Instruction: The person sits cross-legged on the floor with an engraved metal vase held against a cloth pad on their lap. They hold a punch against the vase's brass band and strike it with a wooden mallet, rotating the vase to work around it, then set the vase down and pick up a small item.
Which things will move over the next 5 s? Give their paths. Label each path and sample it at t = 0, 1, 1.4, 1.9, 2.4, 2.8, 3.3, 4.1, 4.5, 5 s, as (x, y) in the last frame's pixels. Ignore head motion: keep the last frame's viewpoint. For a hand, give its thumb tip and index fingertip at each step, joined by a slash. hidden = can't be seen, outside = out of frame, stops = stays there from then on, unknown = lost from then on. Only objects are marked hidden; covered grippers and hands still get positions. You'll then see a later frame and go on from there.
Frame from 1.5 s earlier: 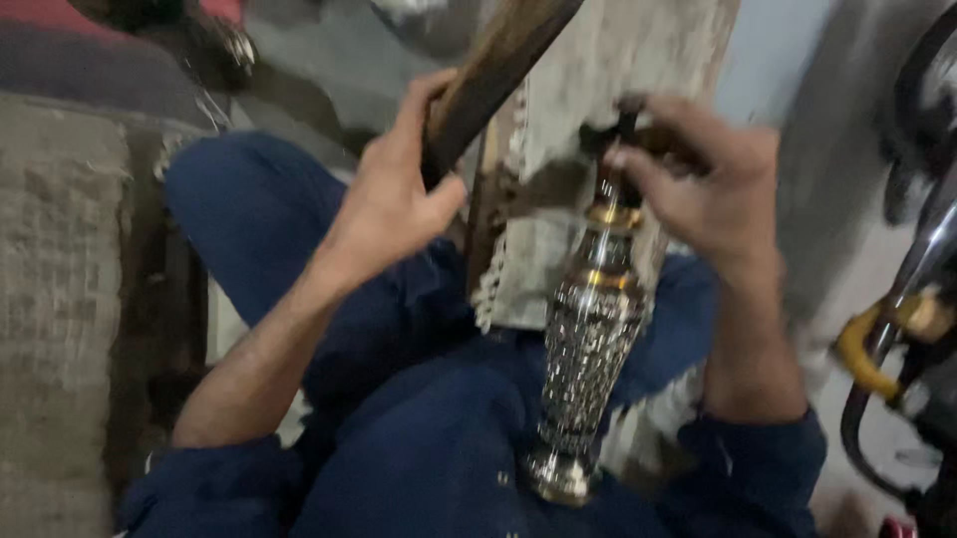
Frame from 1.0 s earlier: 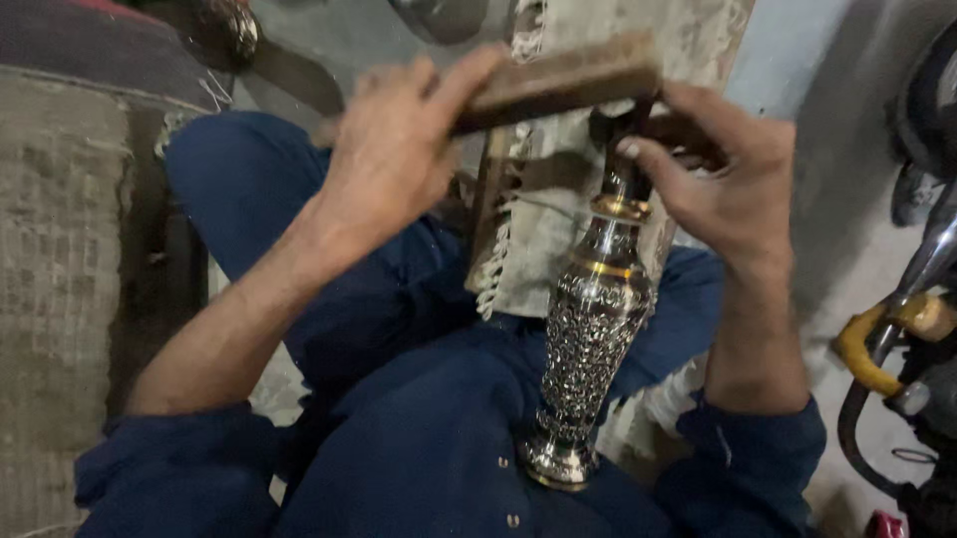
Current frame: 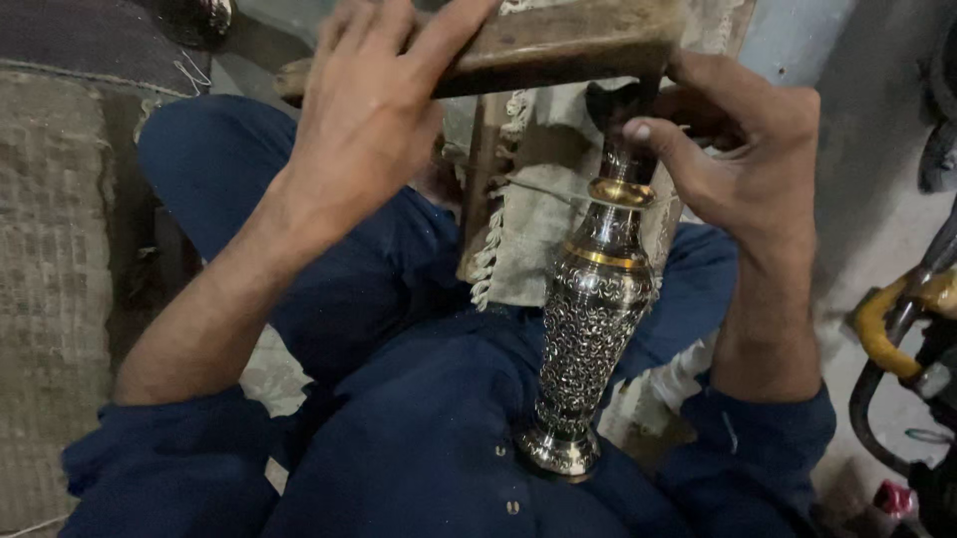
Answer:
wooden mallet: (523, 48) (446, 68) (537, 76) (562, 64) (619, 49) (626, 27) outside (500, 104) (512, 137) (585, 107)
dark metal punch: (646, 102) (693, 105) (693, 110) (697, 107) (704, 109) (694, 106) (725, 92) (854, 103) (808, 116) (767, 111)
left hand: (415, 86)/outside (429, 163)/(410, 54) (493, 123)/(513, 32) (495, 107)/(529, 20) (476, 81)/(559, 10) (488, 66)/outside (556, 73)/outside (538, 205)/(537, 89) (563, 207)/(560, 149) (542, 201)/(557, 124)
right hand: (635, 124)/(653, 66) (676, 118)/(696, 59) (683, 127)/(716, 75) (691, 123)/(714, 77) (700, 128)/(730, 70) (698, 125)/(725, 63) (718, 116)/(746, 44) (827, 117)/(887, 56) (785, 131)/(834, 85) (741, 127)/(791, 84)

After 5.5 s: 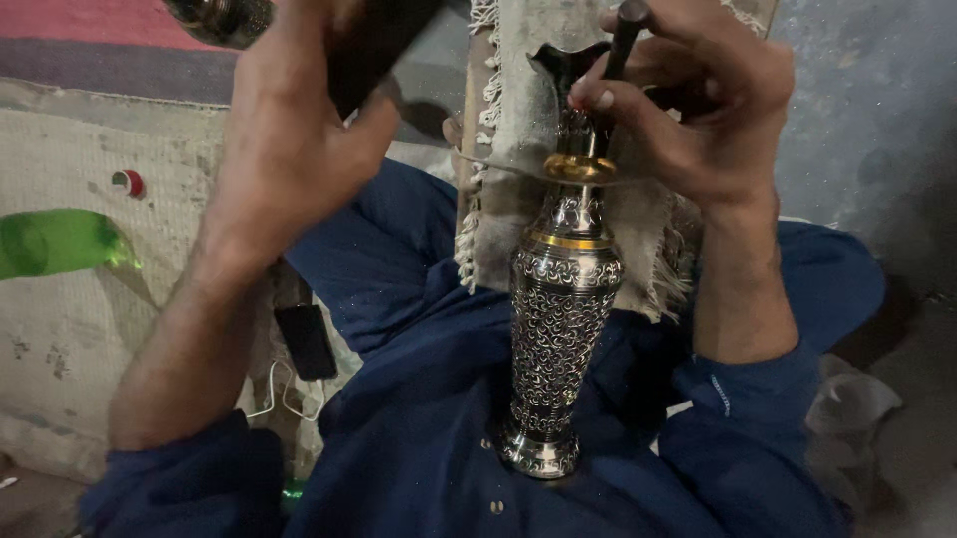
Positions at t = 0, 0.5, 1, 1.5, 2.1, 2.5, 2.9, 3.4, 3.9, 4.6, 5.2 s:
wooden mallet: (381, 37) (442, 22) (465, 6) outside outside outside (398, 106) (344, 175) (344, 175) (355, 56) (386, 37)
dark metal punch: (618, 60) (619, 58) (621, 60) (622, 61) (625, 46) (577, 59) (851, 75) (719, 120) (505, 68) (526, 63) (532, 66)
engraved metal vase: (565, 284) (565, 284) (565, 284) (565, 284) (565, 284) (565, 284) (565, 284) (549, 290) (540, 286) stops
left hand: (380, 88)/(355, 7) (406, 86)/outside (376, 75)/outside (363, 56)/outside (372, 35)/outside (352, 33)/outside (369, 182)/(381, 109) (629, 67)/(629, 29) (400, 71)/(394, 34) (362, 118)/(315, 37) (341, 88)/outside
right hand: (604, 86)/(635, 13) (611, 82)/(636, 19) (618, 81)/(634, 23) (620, 83)/(627, 31) (612, 75)/(630, 17) (583, 101)/(582, 41) (821, 89)/(852, 52) (687, 138)/(713, 105) (510, 93)/(492, 31) (539, 95)/(537, 39) (550, 93)/(542, 36)

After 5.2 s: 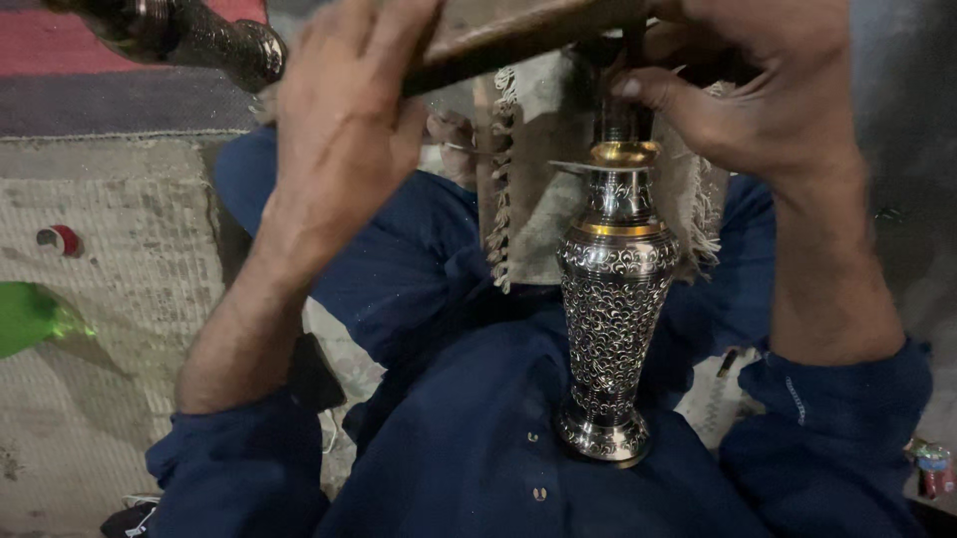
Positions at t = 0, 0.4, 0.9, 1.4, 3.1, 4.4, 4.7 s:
wooden mallet: (493, 37) (497, 20) (464, 13) outside (370, 215) (410, 108) (395, 98)
dark metal punch: (631, 52) (640, 53) (644, 49) (647, 47) (889, 107) (586, 43) (594, 45)
left hand: (418, 99)/outside (407, 77)/outside (413, 72)/outside (419, 50)/outside unknown
right hand: (645, 78)/(652, 20) (644, 79)/(657, 24) (655, 70)/(658, 25) (661, 69)/(658, 22) (842, 129)/(892, 92) (601, 80)/(589, 28) (609, 84)/(607, 32)

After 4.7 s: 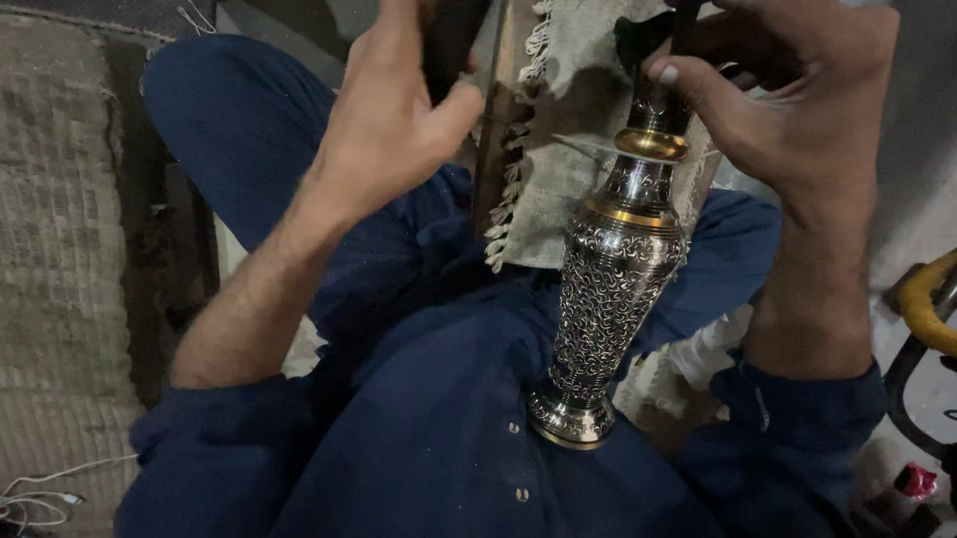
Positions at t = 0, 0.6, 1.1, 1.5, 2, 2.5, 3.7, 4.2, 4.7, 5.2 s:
wooden mallet: (452, 37) (468, 25) (478, 7) (444, 2) (519, 10) (450, 107) (428, 294) stops
dark metal punch: (683, 33) (683, 34) (689, 33) (686, 36) (669, 33) (929, 95) hidden hidden (740, 303) (827, 222)
engraved metal vase: (622, 262) (622, 262) (622, 262) (622, 262) (622, 262) (622, 262) (591, 286) (576, 263) (600, 279) (609, 296)
left hand: (461, 83)/outside (447, 60)/(460, 3) (444, 46)/outside (435, 36)/outside (449, 57)/outside (421, 214)/(424, 129) unknown
right hand: (683, 76)/(704, 23) (685, 65)/(699, 12) (691, 65)/(706, 8) (697, 64)/(708, 5) (676, 60)/(691, 3) (894, 104)/(892, 89) (559, 380)/(598, 317) (553, 349)/(594, 300) (709, 275)/(713, 284) (804, 226)/(807, 215)

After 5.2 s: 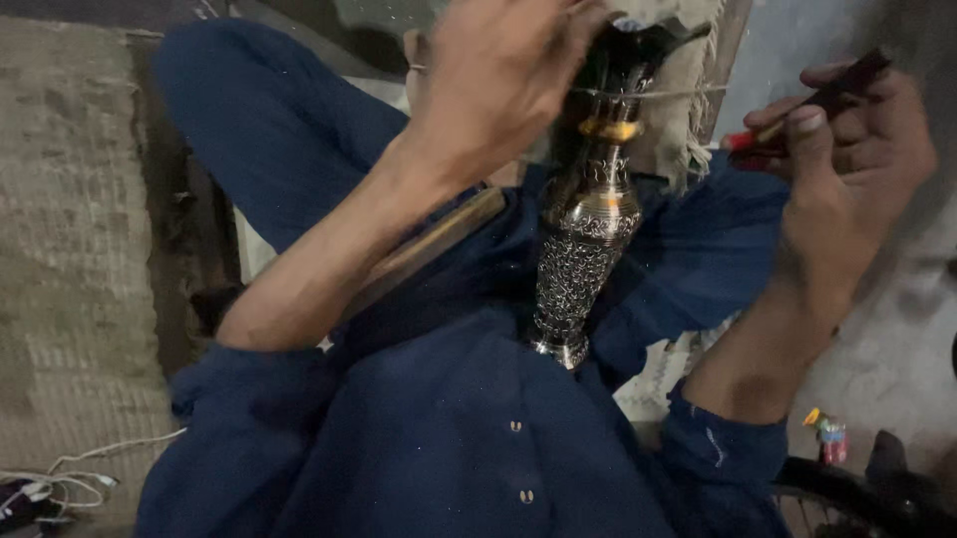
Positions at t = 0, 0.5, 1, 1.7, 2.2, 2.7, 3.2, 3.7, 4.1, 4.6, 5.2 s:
wooden mallet: (431, 247) (431, 247) (404, 214) (432, 137) (450, 121) (461, 116) (479, 114) (421, 105) (481, 111) (409, 132) (409, 145)
dark metal punch: (825, 96) (705, 117) (604, 125) (593, 115) (597, 117) (598, 119) (600, 125) (600, 119) (588, 119) (634, 125) (614, 132)
left hand: (605, 24)/(609, 6) (464, 139)/(458, 109) (358, 271)/(347, 258) (427, 194)/(407, 113) (412, 163)/(413, 112) (414, 144)/(408, 115) (415, 131)/(417, 105) (417, 132)/(416, 100) (408, 143)/(417, 87) (409, 172)/(394, 92) (451, 165)/(444, 132)
right hand: (799, 104)/(802, 95) (672, 138)/(692, 107) (600, 136)/(594, 103) (598, 142)/(600, 108) (609, 150)/(615, 113) (604, 147)/(607, 112) (604, 149)/(608, 114) (611, 141)/(615, 101) (599, 137)/(594, 97) (621, 148)/(635, 108) (630, 166)/(639, 137)

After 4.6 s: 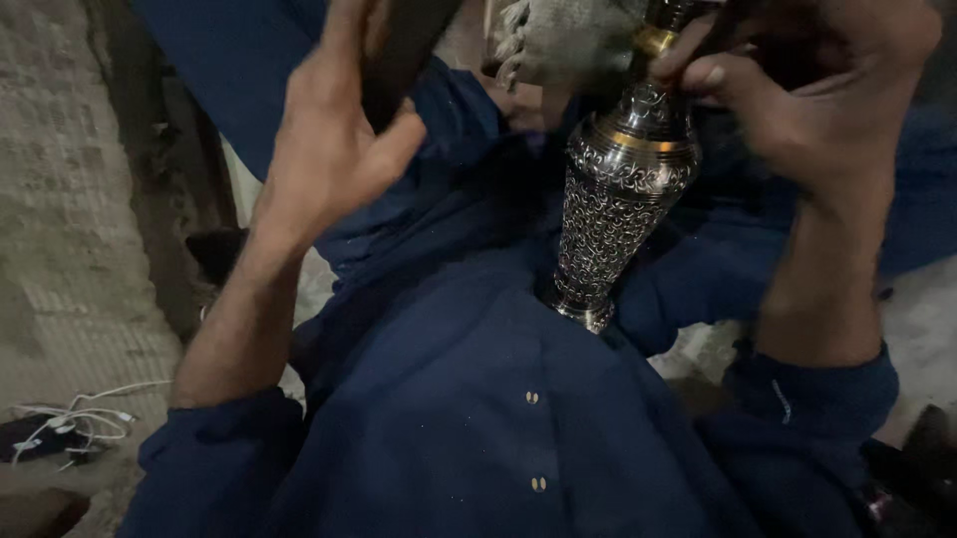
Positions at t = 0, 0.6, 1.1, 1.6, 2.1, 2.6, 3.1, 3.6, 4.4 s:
wooden mallet: (407, 45) (419, 63) (515, 50) (478, 21) (540, 10) outside outside (499, 22) outside
dark metal punch: (718, 33) (682, 45) (678, 53) (684, 43) (691, 53) (693, 39) (673, 41) (705, 48) (704, 44)
left hand: (406, 100)/outside (458, 90)/(446, 39) (441, 86)/(470, 1) (441, 60)/outside (438, 39)/outside (446, 29)/outside (434, 38)/outside (455, 92)/outside (489, 56)/outside
right hand: (693, 67)/(724, 5) (698, 94)/(717, 52) (704, 92)/(722, 47) (694, 91)/(711, 41) (699, 84)/(718, 22) (698, 75)/(707, 19) (690, 76)/(705, 10) (718, 83)/(750, 36) (702, 84)/(724, 44)

